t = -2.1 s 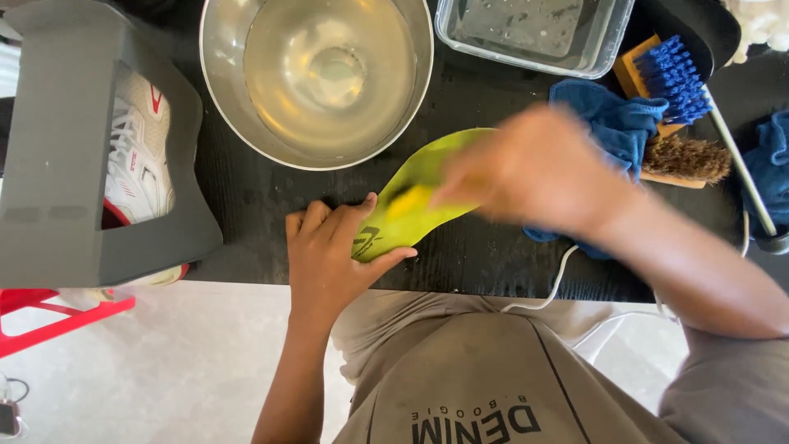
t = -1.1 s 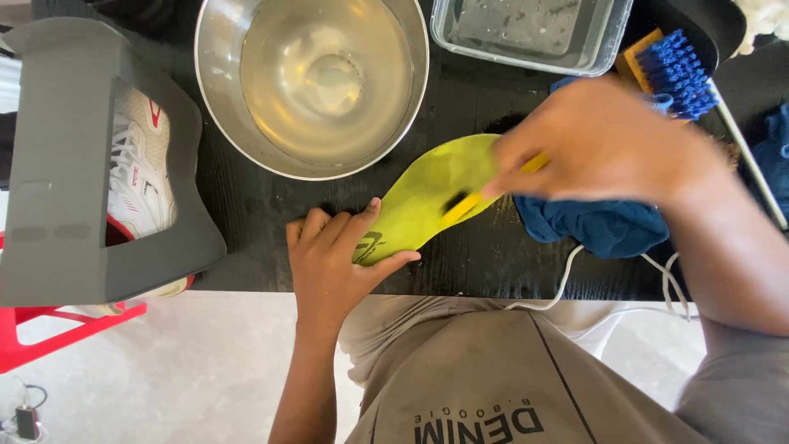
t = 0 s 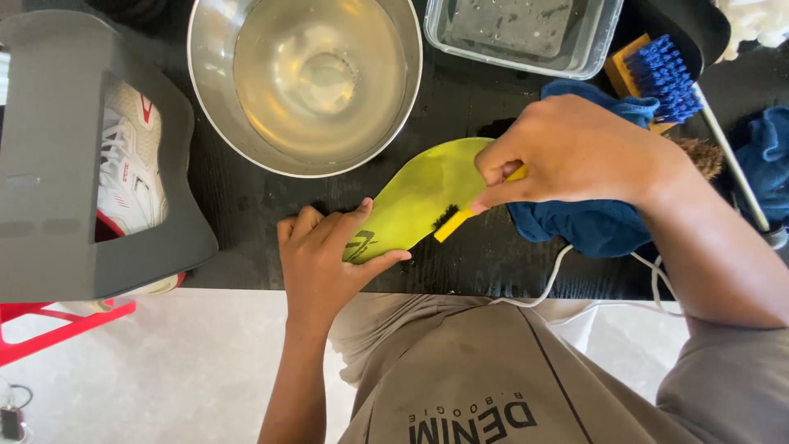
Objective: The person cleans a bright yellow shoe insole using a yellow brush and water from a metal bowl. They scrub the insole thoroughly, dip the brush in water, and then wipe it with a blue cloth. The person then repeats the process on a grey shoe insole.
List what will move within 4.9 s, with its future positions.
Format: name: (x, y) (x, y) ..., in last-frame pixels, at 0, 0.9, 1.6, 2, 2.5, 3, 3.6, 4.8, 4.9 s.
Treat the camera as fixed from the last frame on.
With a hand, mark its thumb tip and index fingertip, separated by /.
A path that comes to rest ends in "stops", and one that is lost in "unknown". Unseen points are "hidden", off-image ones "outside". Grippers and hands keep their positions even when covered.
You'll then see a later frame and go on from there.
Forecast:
yellow brush with black bristles: (483, 201) (519, 170) (447, 113) (407, 170) (405, 160) (401, 157) (405, 151) (575, 107) (593, 118)
bright yellow shoe insole: (420, 200) (426, 196) (399, 216) (399, 216) (399, 216) (399, 216) (399, 216) (454, 214) (458, 213)
round metal bowl: (306, 65) (306, 65) (306, 65) (306, 78) (299, 70) (311, 74) stops
left hand: (411, 255)/(368, 208) (411, 254)/(369, 209) (356, 176)/(343, 165) (352, 196)/(356, 182) (328, 182)/(346, 171) (351, 184)/(345, 176) (358, 183)/(345, 179) (452, 207)/(479, 173) (457, 205)/(481, 167)
right hand: (473, 209)/(537, 183) (514, 169)/(563, 159) (481, 138)/(466, 105) (409, 190)/(409, 186) (414, 190)/(411, 181) (410, 187)/(406, 174) (405, 176)/(404, 165) (664, 73)/(613, 79) (628, 78)/(628, 89)

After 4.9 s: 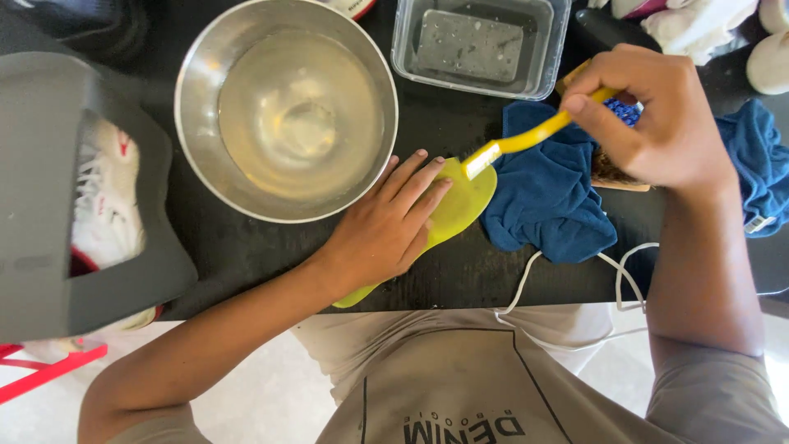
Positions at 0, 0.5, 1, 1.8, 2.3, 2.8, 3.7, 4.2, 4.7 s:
yellow brush with black bristles: (540, 132) (492, 193) (487, 198) (484, 185) (509, 184) (488, 171) (459, 208) (474, 164) (502, 159)
bright yellow shoe insole: (429, 226) (425, 225) (423, 222) (419, 225) (424, 221) (417, 220) (411, 223) (413, 215) (418, 217)
left hand: (426, 218)/(446, 182) (452, 264)/(452, 156) (452, 274)/(444, 146) (452, 270)/(448, 157) (450, 231)/(455, 161) (447, 246)/(429, 141) (447, 258)/(416, 128) (449, 245)/(409, 121) (446, 228)/(413, 124)
right hand: (565, 97)/(567, 106) (510, 131)/(540, 175) (508, 138)/(537, 184) (505, 128)/(535, 170) (532, 130)/(563, 175) (509, 117)/(539, 158) (469, 153)/(505, 199) (486, 173)/(496, 146) (526, 114)/(546, 140)

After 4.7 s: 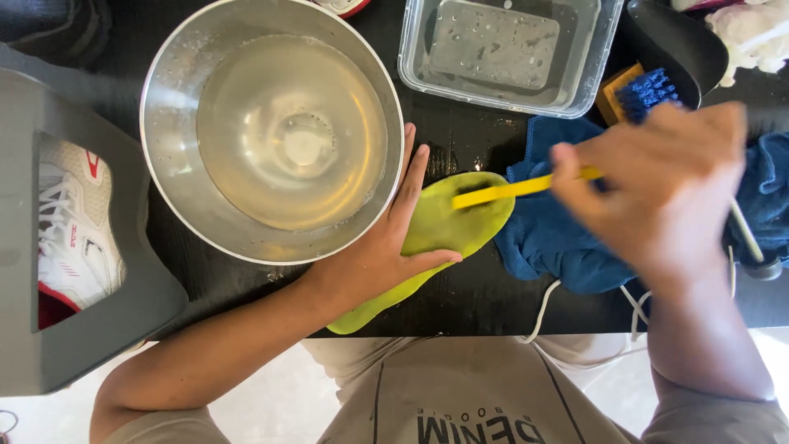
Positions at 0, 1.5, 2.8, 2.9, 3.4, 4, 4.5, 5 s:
yellow brush with black bristles: (528, 186) (518, 162) (502, 204) (500, 203) (507, 186) (506, 178) (529, 197) (514, 242)
left hand: (460, 256)/(426, 144) (461, 257)/(423, 146) (458, 261)/(452, 168) (459, 262)/(442, 158) (459, 260)/(435, 154) (460, 262)/(432, 152) (460, 256)/(464, 177) (460, 294)/(466, 178)
right hand: (561, 137)/(583, 167) (571, 107)/(553, 125) (555, 150)/(525, 165) (552, 144)/(518, 158) (559, 133)/(535, 150) (556, 117)/(532, 133) (590, 140)/(563, 163) (565, 186)/(531, 212)

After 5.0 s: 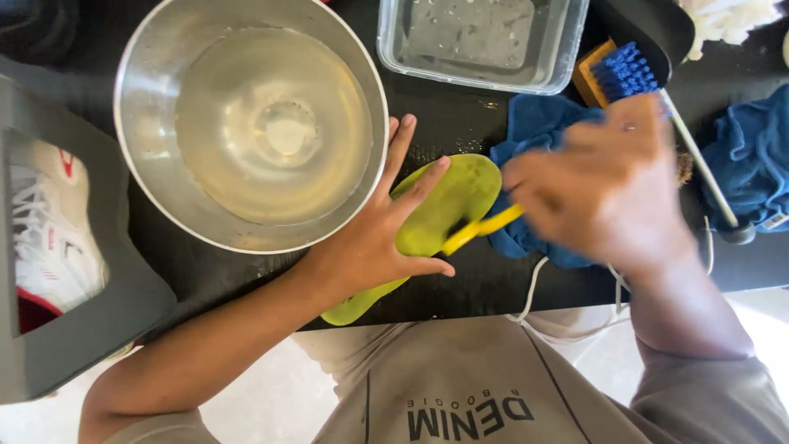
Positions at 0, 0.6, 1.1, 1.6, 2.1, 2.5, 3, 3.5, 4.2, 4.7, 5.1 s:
yellow brush with black bristles: (503, 218) (484, 217) (490, 191) (449, 249) (506, 181) (475, 208) (460, 223) (540, 159) (548, 135) (538, 193) (511, 174)
bright yellow shoe insole: (420, 234) (419, 236) (418, 234) (420, 235) (421, 236) (414, 238) (413, 237) (420, 236) (426, 267) (419, 270) (415, 267)
left hand: (453, 276)/(453, 158) (423, 203)/(447, 157) (371, 210)/(433, 154) (372, 203)/(436, 156) (374, 207)/(435, 159) (378, 213)/(432, 158) (380, 214)/(432, 157) (382, 202)/(436, 158) (432, 217)/(456, 199) (441, 229)/(457, 177) (452, 241)/(449, 168)
right hand: (550, 159)/(518, 187) (526, 157)/(504, 182) (540, 129)/(515, 151) (488, 191)/(470, 221) (545, 123)/(527, 140) (502, 151)/(500, 171) (494, 163)/(485, 192) (586, 102)/(569, 105) (592, 130)/(594, 125) (570, 121)/(586, 156) (559, 106)/(569, 158)

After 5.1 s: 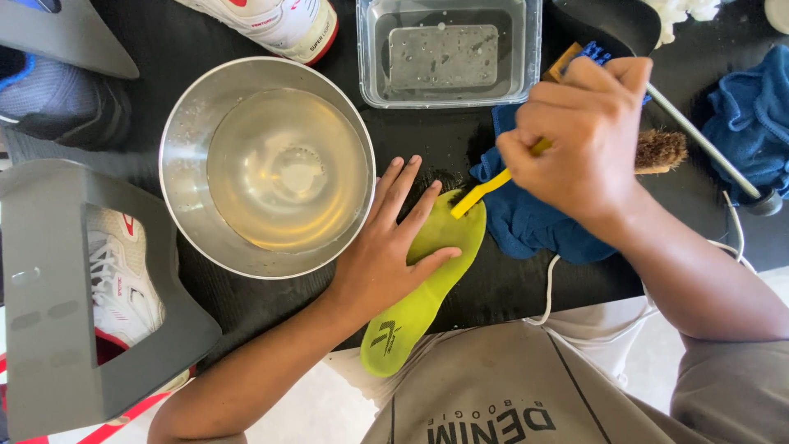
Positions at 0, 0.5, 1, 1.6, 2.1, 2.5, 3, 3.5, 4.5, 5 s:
yellow brush with black bristles: (498, 180) (471, 189) (459, 205) (460, 207) (499, 193) (487, 214) (497, 178) (469, 206) (493, 177) (480, 219)
left hand: (458, 251)/(442, 184) (458, 254)/(425, 172) (458, 253)/(427, 171) (457, 250)/(437, 177) (460, 263)/(458, 197) (465, 290)/(458, 192) (467, 293)/(448, 182) (467, 291)/(428, 171) (466, 290)/(428, 173) (467, 282)/(428, 171)
right hand: (530, 113)/(548, 157) (516, 124)/(519, 160) (492, 137)/(502, 175) (491, 136)/(500, 174) (525, 121)/(545, 163) (513, 146)/(526, 184) (520, 101)/(548, 142) (505, 138)/(514, 182) (521, 107)/(536, 145) (515, 135)/(527, 181)

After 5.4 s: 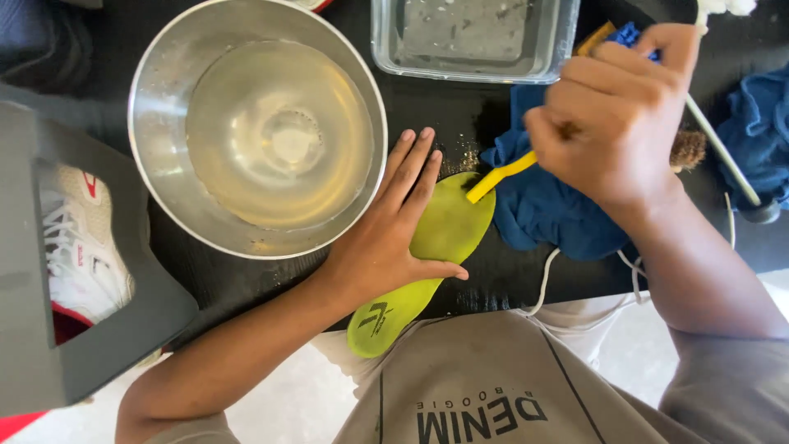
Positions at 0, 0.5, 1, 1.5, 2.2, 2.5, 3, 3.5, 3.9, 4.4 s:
yellow brush with black bristles: (514, 166) (468, 208) (462, 190) (509, 166) (450, 258) (434, 282) (465, 236) (441, 268) (464, 230) (434, 274)
bright yellow shoe insole: (425, 261) (423, 269) (426, 269) (423, 270) (412, 274) (412, 275) (418, 268) (415, 271) (422, 265) (417, 275)
left hand: (468, 281)/(443, 152) (468, 280)/(443, 153) (470, 285)/(422, 142) (469, 282)/(425, 143) (414, 207)/(434, 189) (409, 201)/(428, 188) (409, 205)/(433, 184) (419, 203)/(427, 190) (401, 202)/(431, 192) (428, 200)/(432, 190)
right hand: (564, 87)/(581, 139) (507, 137)/(513, 181) (525, 139)/(515, 171) (548, 107)/(556, 148) (493, 205)/(497, 237) (451, 218)/(477, 249) (497, 173)/(515, 209) (476, 204)/(481, 240) (488, 158)/(509, 193) (450, 203)/(467, 234)

